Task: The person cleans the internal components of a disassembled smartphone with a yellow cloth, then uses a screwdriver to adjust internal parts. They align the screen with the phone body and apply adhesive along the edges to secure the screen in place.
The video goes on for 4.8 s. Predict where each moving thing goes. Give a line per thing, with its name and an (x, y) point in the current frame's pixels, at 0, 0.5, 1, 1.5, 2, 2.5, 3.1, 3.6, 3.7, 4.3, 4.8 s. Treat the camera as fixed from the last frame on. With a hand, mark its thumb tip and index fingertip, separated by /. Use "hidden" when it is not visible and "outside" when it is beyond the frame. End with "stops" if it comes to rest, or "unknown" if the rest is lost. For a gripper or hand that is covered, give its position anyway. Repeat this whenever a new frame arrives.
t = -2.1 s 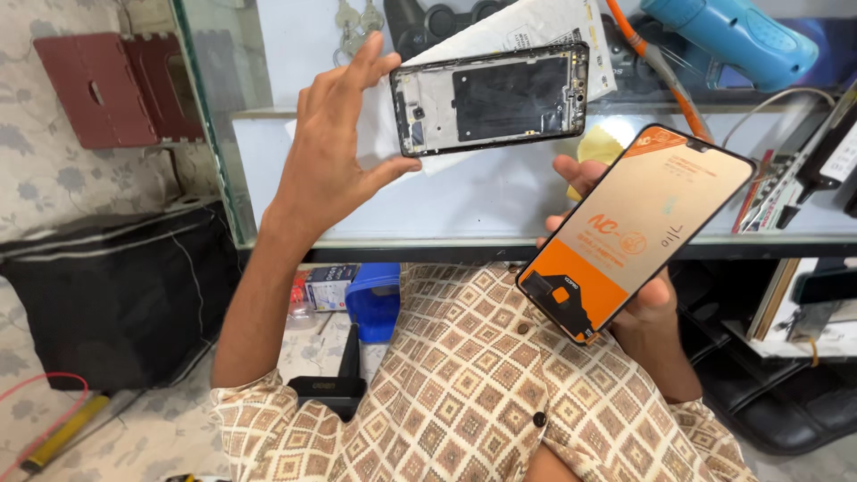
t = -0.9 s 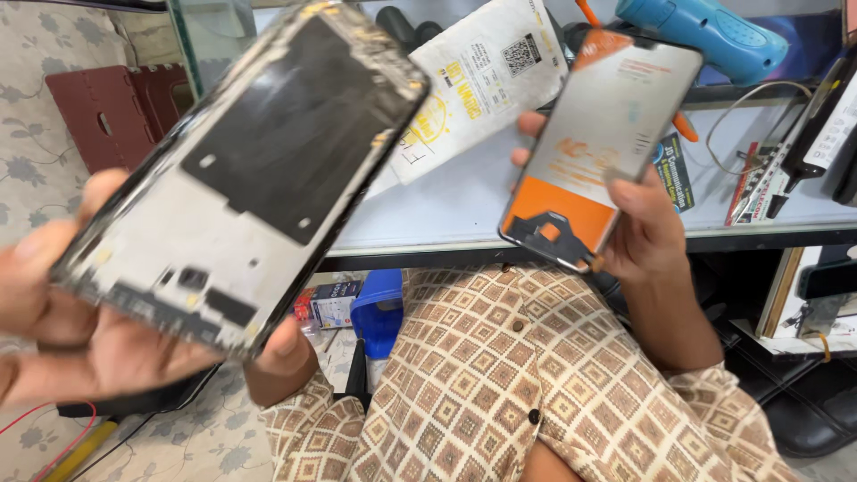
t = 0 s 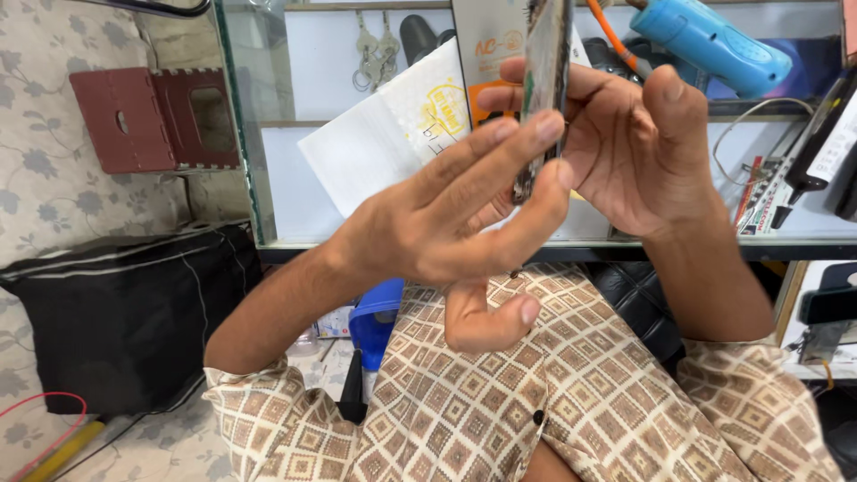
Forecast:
disassembled smartphone body: (544, 87) (595, 102) (710, 132) (729, 157) (598, 148) (562, 154) (575, 156) (616, 149) (622, 148) (586, 171) (563, 193)
left hand: (516, 191)/(505, 267) (535, 224)/(556, 302) (578, 274)/(574, 240) (662, 307)/(677, 288) (609, 294)/(613, 281) (630, 262)/(611, 287) (631, 262)/(648, 265) (626, 262)/(641, 248) (635, 278)/(645, 263) (570, 251)/(600, 275) (612, 283)/(618, 331)
right hand: (681, 79)/(528, 83) (632, 139)/(560, 74) (821, 182)/(649, 45) (803, 241)/(658, 71) (695, 215)/(544, 144) (653, 238)/(524, 168) (669, 223)/(538, 173) (700, 204)/(568, 109) (709, 195)/(582, 104) (687, 226)/(538, 163) (656, 243)/(517, 210)

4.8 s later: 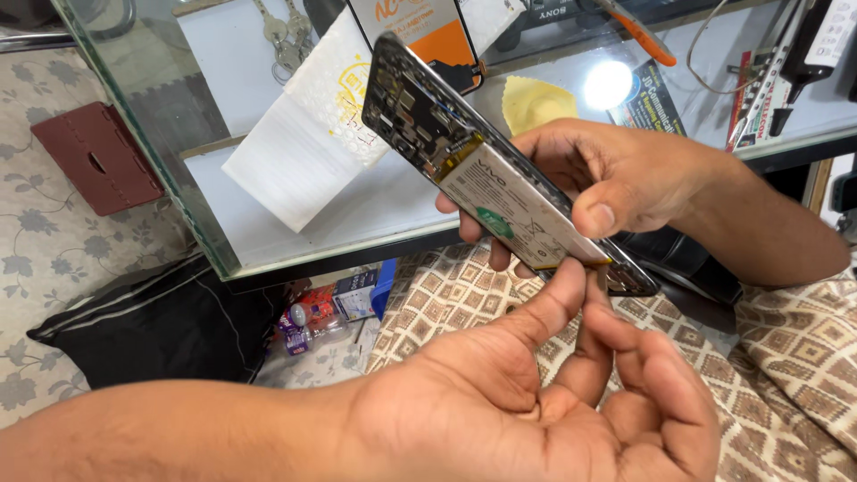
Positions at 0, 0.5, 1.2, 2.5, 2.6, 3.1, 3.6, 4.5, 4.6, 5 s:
disassembled smartphone body: (498, 174) (529, 130) (550, 113) (584, 128) (578, 127) (567, 127) (540, 124) (463, 164) (459, 163) (477, 136)
left hand: (567, 264)/(575, 321) (537, 267)/(541, 251) (554, 244)/(556, 229) (544, 254)/(556, 237) (546, 253)/(560, 240) (580, 283)/(590, 261) (548, 246)/(568, 258) (521, 296)/(490, 283) (524, 295)/(490, 285) (520, 251)/(488, 266)
right hand: (596, 221)/(463, 196) (629, 177)/(472, 118) (661, 149)/(491, 60) (659, 204)/(512, 71) (660, 197)/(519, 64) (674, 168)/(520, 55) (643, 179)/(497, 75) (532, 238)/(438, 191) (510, 239)/(440, 192) (559, 182)/(473, 171)

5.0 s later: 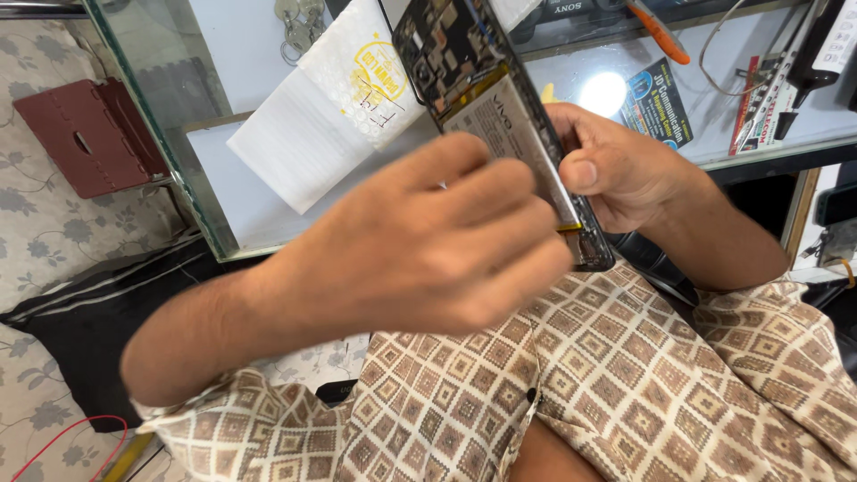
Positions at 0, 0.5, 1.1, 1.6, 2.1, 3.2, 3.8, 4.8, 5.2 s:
disassembled smartphone body: (495, 114) (531, 115) (510, 97) (396, 87) hidden (490, 102) (470, 114) (455, 61) (430, 52)
metal tweezers: (769, 87) (769, 87) (769, 87) (769, 87) (769, 87) hidden (717, 78) (740, 49) (779, 176)
left hand: (537, 231)/(504, 244) (580, 300)/(484, 92) (548, 172)/(493, 17) (471, 154)/(395, 37) (341, 38)/(361, 49) (487, 55)/(490, 3) (507, 61)/(494, 63) (481, 76)/(462, 51) (466, 65)/(450, 47)
right hand: (580, 163)/(486, 152) (599, 172)/(497, 121) (524, 230)/(490, 71) (685, 182)/(700, 134) (561, 126)/(578, 113) (718, 129)/(723, 108) (696, 125)/(738, 93) (756, 118)/(772, 89) (797, 166)/(775, 165)

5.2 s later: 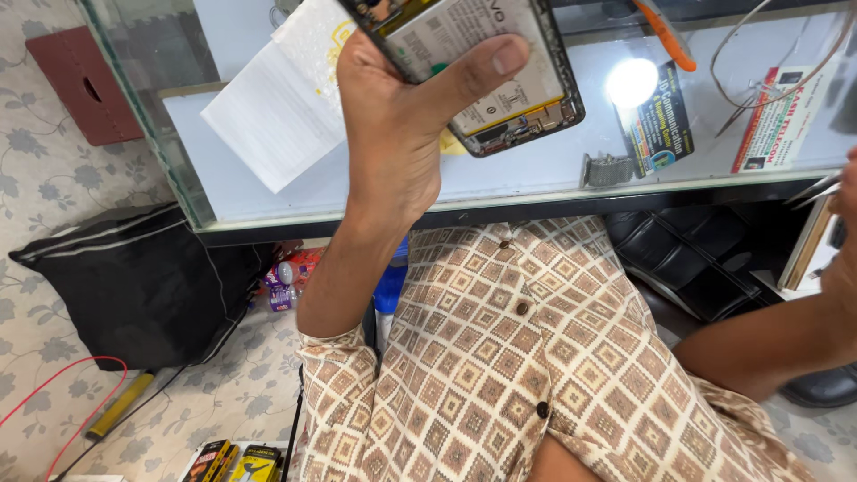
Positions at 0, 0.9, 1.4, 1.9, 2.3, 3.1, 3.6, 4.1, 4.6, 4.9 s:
disassembled smartphone body: (469, 47) (415, 87) (408, 88) (508, 67) (511, 73) (525, 79) (523, 83) (515, 84) stops
metal tweezers: (820, 190) (684, 311) (700, 257) (718, 185) (722, 143) (720, 168) (718, 175) (714, 229) (717, 212) (713, 223)
left hand: (509, 65)/(492, 41) (500, 130)/(481, 104) (509, 128)/(489, 110) (509, 33)/(507, 28) (519, 38)/(517, 42) (537, 54)/(533, 53) (542, 63)/(533, 70) (534, 76)/(528, 77) (529, 85)/(516, 81) (530, 87)/(523, 85)
right hand: (840, 180)/(815, 176) (630, 242)/(689, 260) (641, 224)/(678, 228) (655, 174)/(704, 148) (685, 160)/(707, 122) (723, 190)/(743, 143) (717, 203)/(742, 162) (709, 249)/(689, 219) (708, 233)/(700, 189) (687, 239)/(684, 206)

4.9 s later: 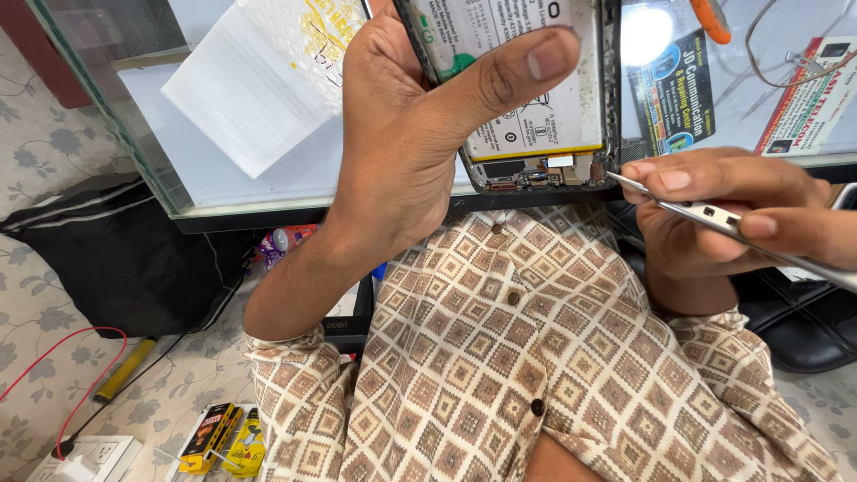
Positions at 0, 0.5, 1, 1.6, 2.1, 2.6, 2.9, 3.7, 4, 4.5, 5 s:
disassembled smartphone body: (520, 67) (504, 64) (486, 67) (494, 79) (485, 77) (495, 77) (515, 75) (462, 86) (460, 90) (490, 102) (453, 82)
metal tweezers: (734, 225) (737, 242) (702, 262) (708, 268) (667, 305) (634, 269) (647, 269) (711, 332) (691, 286) (775, 256) (712, 381)
left hand: (540, 71)/(530, 65) (538, 76)/(525, 72) (519, 63)/(515, 71) (522, 71)/(516, 85) (535, 73)/(529, 88) (511, 46)/(506, 73) (504, 33)/(505, 55) (525, 100)/(516, 94) (531, 112)/(521, 105) (527, 123)/(521, 120) (496, 119)/(485, 109)
right hand: (702, 239)/(701, 201) (699, 217)/(745, 205) (681, 252)/(722, 227) (685, 212)/(673, 197) (619, 233)/(674, 227) (616, 234)/(673, 220) (634, 250)/(692, 233) (692, 263)/(738, 260) (621, 225)/(642, 168) (791, 289)/(778, 239) (692, 332)/(759, 368)

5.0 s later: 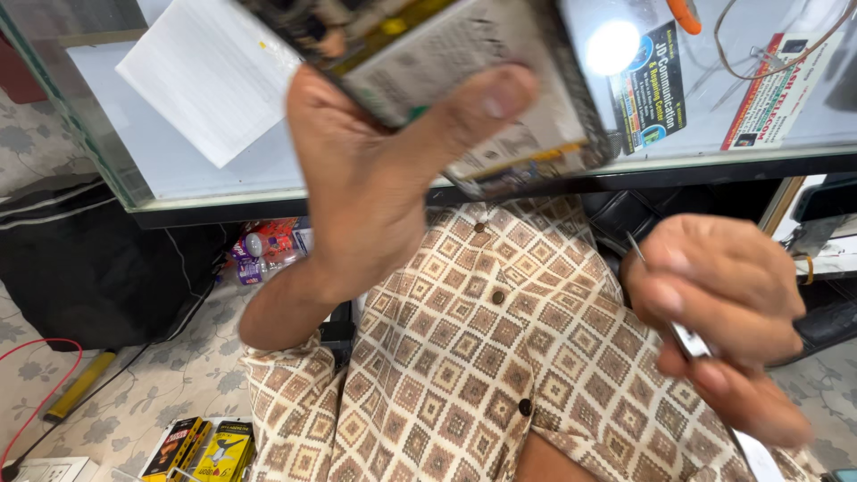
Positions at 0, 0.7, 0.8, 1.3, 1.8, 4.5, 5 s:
disassembled smartphone body: (449, 67) (347, 97) (452, 99) (669, 253) (521, 302) (311, 228) (315, 171)
metal tweezers: (703, 364) (800, 65) (805, 67) (846, 80) (846, 80) hidden hidden
left hand: (492, 106)/(480, 96) (424, 140)/(389, 101) (485, 175)/(457, 111) (591, 319)/(605, 210) (480, 341)/(459, 46) (369, 316)/(276, 138) (354, 306)/(324, 72)
right hand: (677, 320)/(741, 352) (806, 90)/(820, 86) (840, 100)/(831, 74) (679, 216)/(627, 100) (527, 323)/(488, 176) unknown

